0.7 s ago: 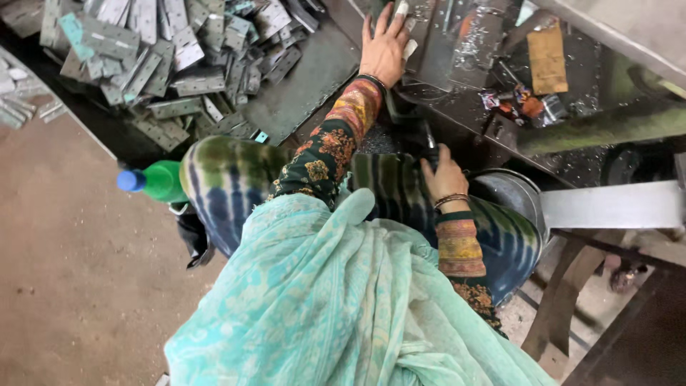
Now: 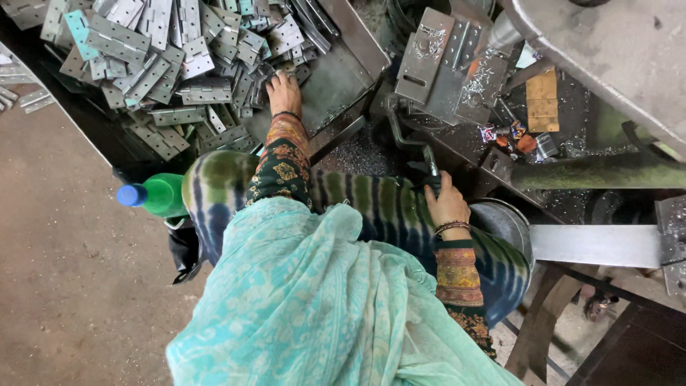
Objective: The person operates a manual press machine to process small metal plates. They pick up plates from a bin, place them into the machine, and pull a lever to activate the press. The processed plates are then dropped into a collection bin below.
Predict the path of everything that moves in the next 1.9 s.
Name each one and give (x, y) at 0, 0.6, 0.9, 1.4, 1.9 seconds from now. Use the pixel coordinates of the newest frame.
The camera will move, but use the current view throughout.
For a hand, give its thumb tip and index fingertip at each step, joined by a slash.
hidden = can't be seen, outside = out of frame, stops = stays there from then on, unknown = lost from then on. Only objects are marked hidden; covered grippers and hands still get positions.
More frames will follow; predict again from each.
steel hinge plate with holes: hidden (336, 94) (384, 95) (438, 98) (446, 92)
left hand: (293, 83)/(290, 73) (326, 95)/(313, 74) (361, 90)/(351, 61) (423, 125)/(423, 109) (427, 119)/(429, 107)

